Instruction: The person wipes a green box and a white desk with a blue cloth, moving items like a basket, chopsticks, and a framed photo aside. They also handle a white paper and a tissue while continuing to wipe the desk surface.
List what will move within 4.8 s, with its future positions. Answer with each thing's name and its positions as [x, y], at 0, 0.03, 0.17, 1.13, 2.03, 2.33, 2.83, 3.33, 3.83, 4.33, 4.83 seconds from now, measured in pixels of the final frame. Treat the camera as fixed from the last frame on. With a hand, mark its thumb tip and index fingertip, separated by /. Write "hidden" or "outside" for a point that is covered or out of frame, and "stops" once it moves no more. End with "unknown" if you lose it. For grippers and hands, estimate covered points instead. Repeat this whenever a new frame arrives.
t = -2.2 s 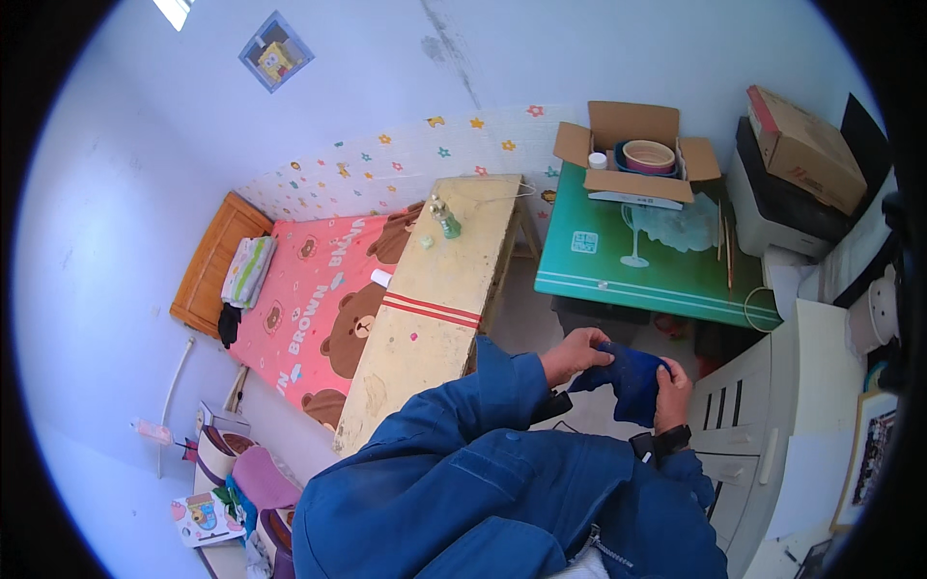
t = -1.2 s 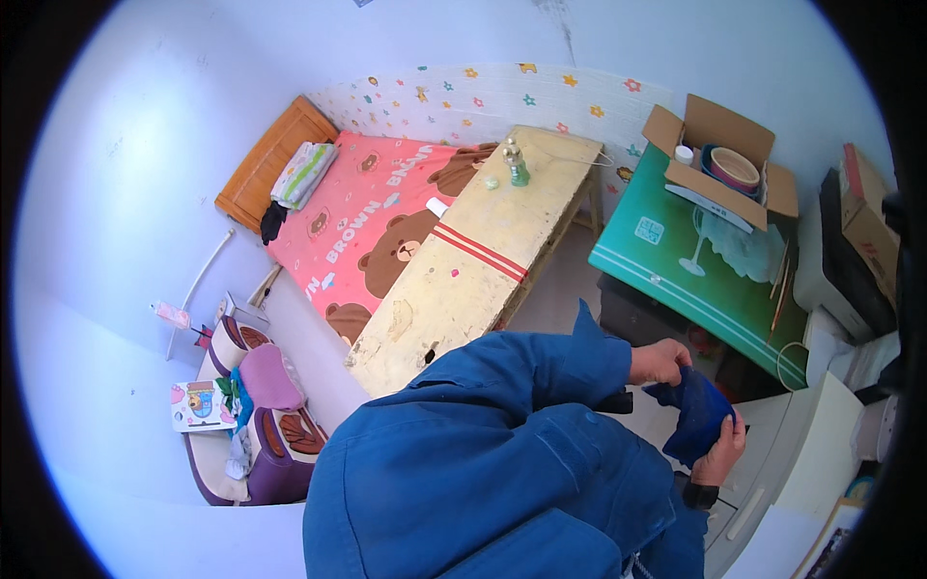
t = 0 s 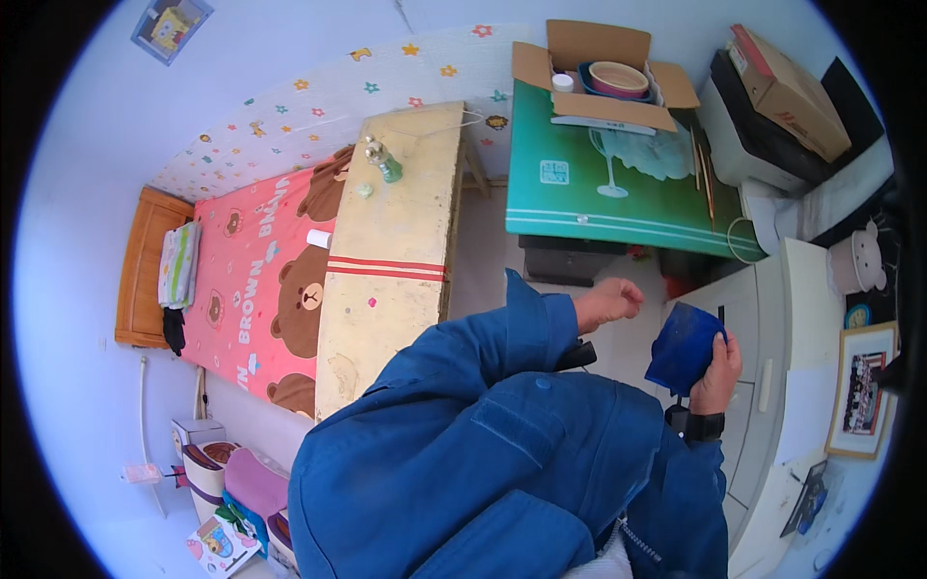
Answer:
blue cloth: [684, 347] [685, 350] [693, 352] [784, 391] [845, 345] [845, 355] [789, 523] [783, 529] stops
white paper sheets: [805, 413] [805, 413] [805, 413] [805, 413] [805, 413] [805, 413] [794, 391] [794, 411] [794, 406] [792, 412] [787, 413]
left hand: [633, 315]/[639, 302] [635, 317]/[641, 304] [642, 318]/[648, 306] [722, 341]/[722, 333] [755, 323]/[756, 319] [768, 305]/[771, 302] [785, 341]/[796, 329] [785, 366]/[789, 354] [788, 379]/[788, 364] [792, 388]/[785, 377] [790, 387]/[783, 377]
right hand: [724, 332]/[719, 323] [725, 334]/[721, 325] [733, 341]/[729, 332] [795, 384]/[791, 373] [848, 353]/[844, 341] [846, 374]/[844, 363] [789, 554]/[790, 551] [779, 477]/[786, 482] [781, 452]/[786, 460] [778, 456]/[781, 459] [771, 456]/[773, 458]

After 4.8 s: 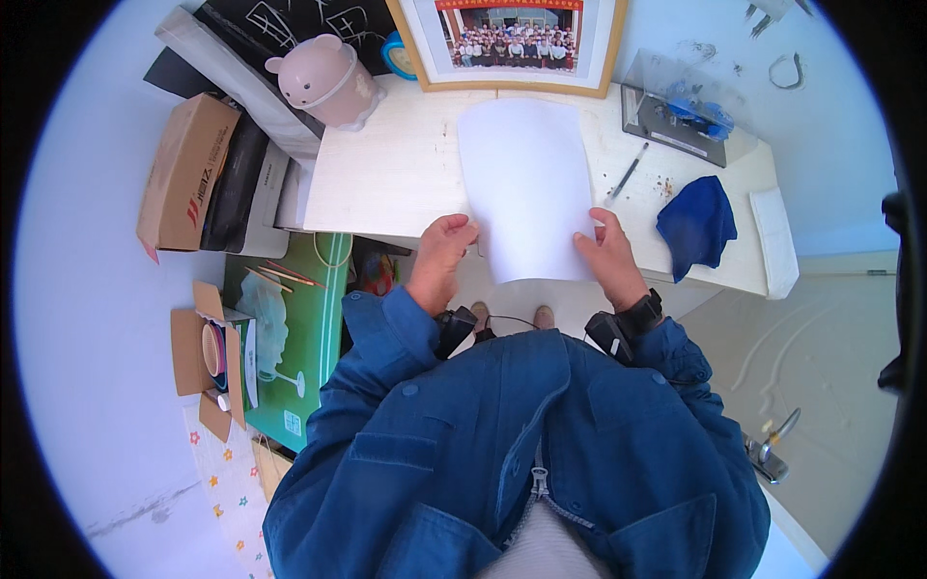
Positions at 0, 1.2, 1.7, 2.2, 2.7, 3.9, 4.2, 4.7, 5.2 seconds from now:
blue cloth: [697, 224] [697, 224] [697, 224] [697, 224] [691, 215] [417, 137] [400, 176] [366, 143] [319, 174]
white paper sheets: [527, 190] [519, 180] [519, 180] [524, 218] [503, 235] [325, 265] [322, 258] [302, 278] [308, 279]
left hand: [473, 223]/[468, 217] [448, 223]/[468, 229] [473, 224]/[480, 216] [460, 212]/[493, 221] [449, 245]/[459, 226] [276, 312]/[284, 298] [270, 303]/[278, 288] [260, 326]/[267, 310] [264, 326]/[268, 310]
right hand: [576, 235]/[589, 213] [605, 185]/[602, 175] [606, 180]/[595, 173] [600, 257]/[601, 236] [673, 234]/[709, 204] [436, 154]/[451, 117] [454, 188]/[432, 164] [421, 146]/[409, 111] [359, 169]/[340, 156]

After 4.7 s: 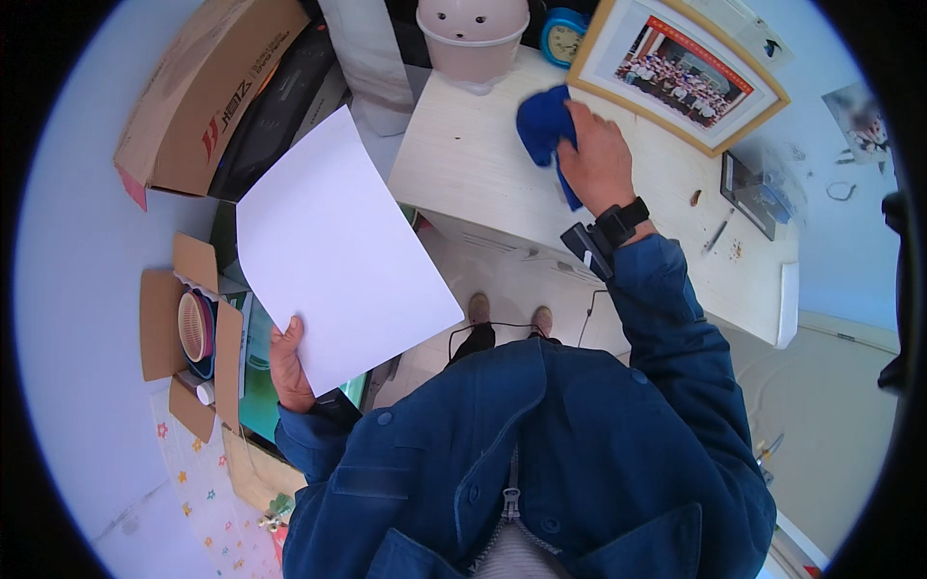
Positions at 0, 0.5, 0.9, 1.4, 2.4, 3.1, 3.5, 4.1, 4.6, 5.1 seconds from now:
blue cloth: [546, 126] [430, 131] [635, 167] [530, 191] [664, 205] [662, 198] [660, 193] [657, 191] [661, 186] hidden
white paper sheets: [340, 253] [347, 255] [362, 243] [383, 223] [334, 319] [356, 351] [347, 374] [309, 432] [303, 454] [260, 456]
left hand: [295, 318]/[299, 293] [301, 318]/[300, 294] [308, 300]/[310, 278] [327, 273]/[329, 251] [333, 366]/[329, 350] [346, 393]/[340, 373] [353, 414]/[352, 398] [329, 466]/[332, 454] [324, 484]/[324, 472] [277, 476]/[281, 466]
right hand: [569, 145]/[568, 103] [461, 139]/[439, 116] [654, 183]/[655, 156] [547, 212]/[535, 185] [679, 215]/[682, 185] [679, 208]/[681, 178] [669, 199]/[674, 170] [662, 198]/[669, 166] [662, 198]/[683, 159] [569, 186]/[578, 148]

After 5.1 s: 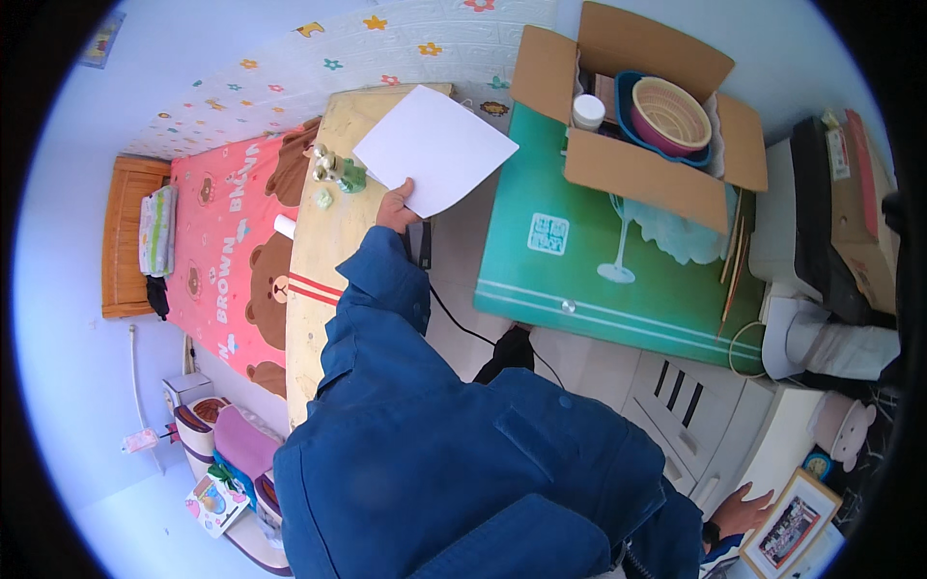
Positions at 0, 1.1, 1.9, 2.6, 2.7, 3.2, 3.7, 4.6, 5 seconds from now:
white paper sheets: [433, 149] [397, 122] [411, 131] [540, 226] [552, 234] [586, 232] [595, 220] [610, 208] [620, 211]
left hand: [410, 178]/[418, 178] [389, 145]/[395, 148] [380, 163]/[396, 162] [483, 236]/[496, 225] [501, 240]/[512, 226] [547, 238]/[560, 229] [566, 223]/[579, 229] [570, 206]/[576, 202] [586, 201]/[590, 199]
right hand: [755, 487]/[776, 491] [763, 439]/[783, 427] [739, 389]/[756, 373] [721, 438]/[736, 427] [720, 449]/[735, 438] [715, 477]/[729, 469] [708, 481]/[721, 474] [687, 495]/[699, 492] [684, 501]/[696, 499]

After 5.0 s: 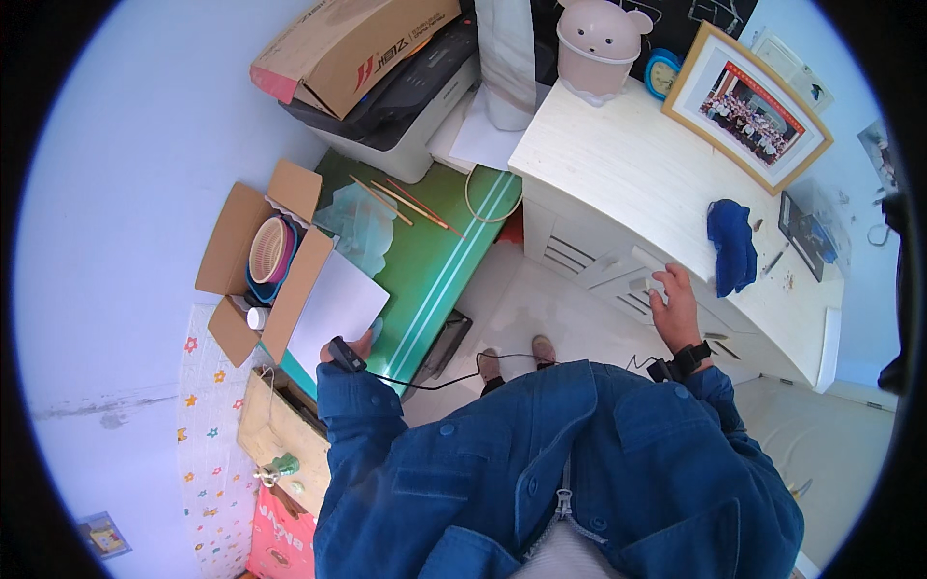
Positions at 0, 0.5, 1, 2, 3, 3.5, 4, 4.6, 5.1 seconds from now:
blue cloth: [731, 245] [731, 245] [731, 245] [731, 245] [729, 229] [713, 171] [634, 116] [569, 116] [604, 187]
left hand: [338, 323]/[345, 313] [361, 332]/[353, 316] [370, 331]/[358, 314] [358, 337]/[371, 338] [559, 195]/[562, 192] [584, 187]/[589, 182] [542, 180]/[543, 173] [505, 185]/[502, 173] [489, 168]/[494, 166]
right hand: [652, 294]/[656, 278] [617, 300]/[619, 284] [518, 307]/[515, 289] [602, 327]/[604, 311] [707, 263]/[734, 229] [713, 201]/[722, 171] [637, 135]/[640, 116] [578, 143]/[575, 119] [628, 205]/[611, 189]

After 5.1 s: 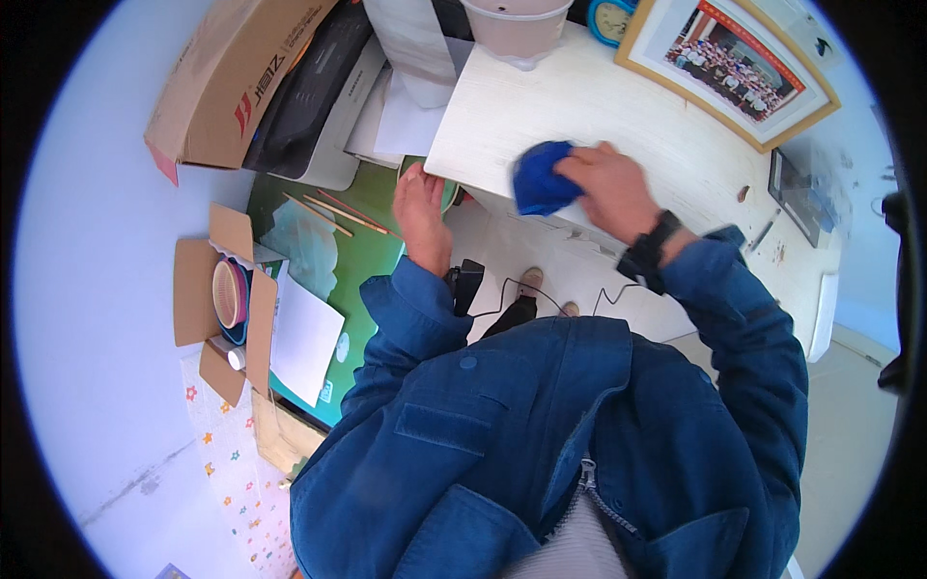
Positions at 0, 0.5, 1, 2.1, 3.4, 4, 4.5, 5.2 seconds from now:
blue cloth: [545, 178] [476, 171] [459, 164] [700, 126] [685, 149] [674, 197] [705, 205] [705, 205]
black and clear pen: [763, 232] [763, 232] [763, 232] [763, 232] [763, 232] [776, 222] [754, 230] [713, 155]
left hand: [409, 173]/[419, 163] [405, 173]/[413, 166] [410, 171]/[407, 164] [420, 171]/[410, 162] [495, 165]/[474, 132] [651, 207]/[655, 152] [667, 199]/[669, 155] [685, 170]/[691, 158]
right hand: [579, 189]/[556, 174] [518, 182]/[500, 173] [493, 174]/[480, 170] [713, 151]/[713, 140] [694, 187]/[693, 171] [748, 231]/[749, 222] [746, 230]/[744, 224] [751, 220]/[752, 202]

